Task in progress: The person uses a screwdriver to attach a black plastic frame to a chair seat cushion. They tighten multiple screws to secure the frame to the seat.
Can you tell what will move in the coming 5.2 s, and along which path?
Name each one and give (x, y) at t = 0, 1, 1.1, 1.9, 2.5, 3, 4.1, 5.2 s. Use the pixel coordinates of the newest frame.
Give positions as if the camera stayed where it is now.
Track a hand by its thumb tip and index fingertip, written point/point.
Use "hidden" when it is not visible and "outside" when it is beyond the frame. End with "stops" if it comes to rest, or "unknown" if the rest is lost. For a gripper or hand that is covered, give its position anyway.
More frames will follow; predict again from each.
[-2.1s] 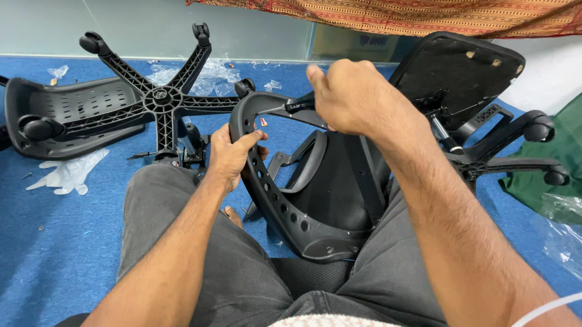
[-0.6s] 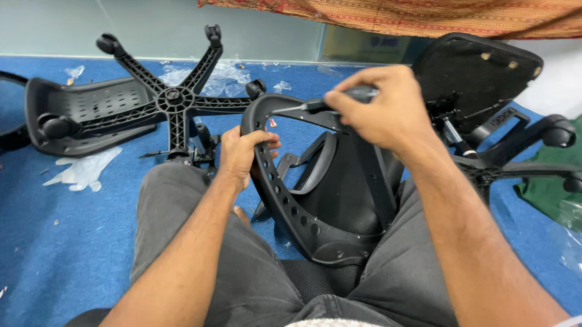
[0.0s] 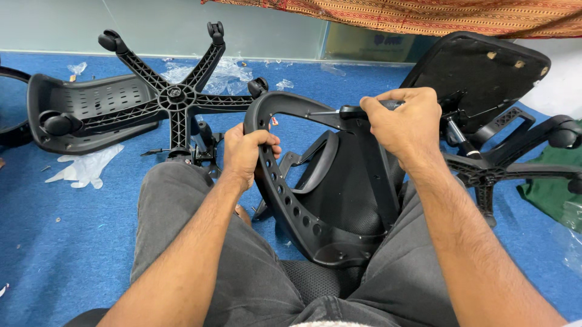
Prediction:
black-handled screwdriver: (353, 112) (354, 106) (353, 108) (360, 119) (346, 108) (350, 112) (351, 111) (361, 99)
left hand: (270, 136)/(270, 130) (271, 137)/(272, 130) (270, 137)/(270, 131) (268, 136)/(268, 132) (268, 140)/(268, 132) (267, 140)/(267, 130) (268, 139)/(268, 130) (277, 137)/(276, 118)
right hand: (364, 100)/(371, 104) (364, 89)/(372, 101) (369, 88)/(375, 101) (386, 105)/(384, 119) (352, 92)/(365, 101) (368, 88)/(378, 93) (362, 97)/(362, 108) (379, 75)/(378, 90)

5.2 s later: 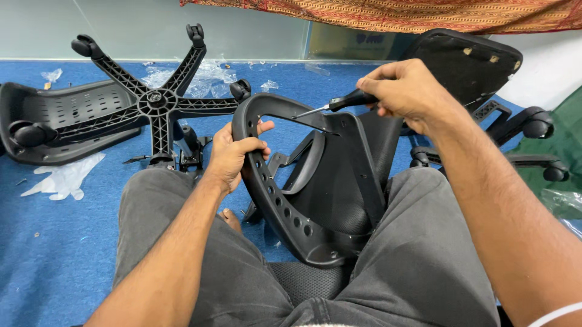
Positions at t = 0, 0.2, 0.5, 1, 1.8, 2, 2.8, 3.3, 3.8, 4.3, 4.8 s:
black-handled screwdriver: (344, 102) (344, 107) (345, 112) (347, 109) (337, 111) (334, 112) (333, 105) (335, 106) (332, 110) (330, 102) (334, 112)
left hand: (261, 142)/(260, 122) (262, 142)/(260, 123) (266, 144)/(264, 128) (270, 142)/(267, 126) (266, 145)/(264, 130) (266, 144)/(263, 129) (267, 143)/(264, 130) (269, 142)/(264, 129) (269, 132)/(262, 134) stops
right hand: (361, 78)/(361, 92) (361, 83)/(375, 117) (358, 118)/(352, 103) (356, 79)/(362, 107) (343, 93)/(361, 94) (340, 101)/(355, 105) (344, 92)/(355, 97) (347, 101)/(349, 67) (335, 94)/(359, 99) (337, 110)/(332, 95) (337, 98)/(352, 115)

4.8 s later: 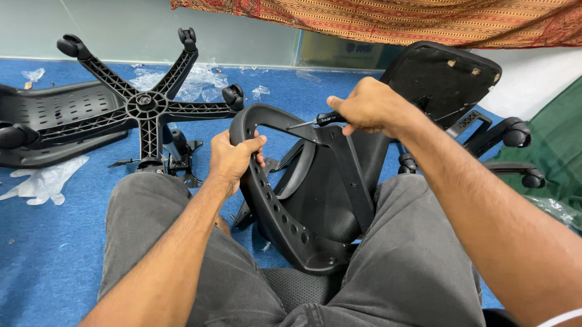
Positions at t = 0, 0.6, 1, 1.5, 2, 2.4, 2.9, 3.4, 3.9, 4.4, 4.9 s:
black-handled screwdriver: (329, 118) (326, 116) (330, 114) (333, 114) (362, 144) (360, 138) (355, 127) (351, 126) (354, 123) (353, 123) (354, 129)
right hand: (332, 103)/(346, 121) (328, 110)/(340, 100) (338, 95)/(356, 119) (345, 119)/(338, 101) (371, 136)/(375, 140) (368, 130)/(372, 133) (361, 113)/(377, 131) (356, 123)/(368, 110) (357, 109)/(371, 126) (368, 132)/(353, 114) (358, 115)/(374, 132)

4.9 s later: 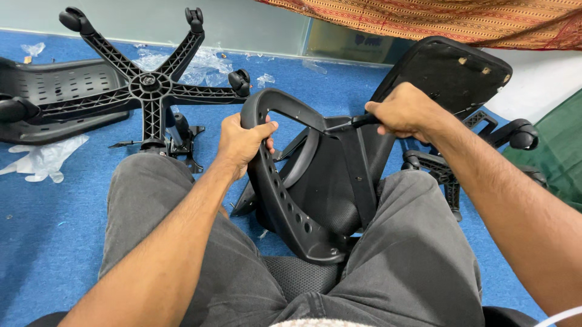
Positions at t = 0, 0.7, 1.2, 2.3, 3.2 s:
black-handled screwdriver: (363, 120) (360, 119) (360, 109) (359, 119) (395, 127)
right hand: (368, 106)/(383, 123) (360, 117)/(387, 98) (365, 98)/(384, 94) (365, 102)/(390, 108) (404, 131)/(413, 116)

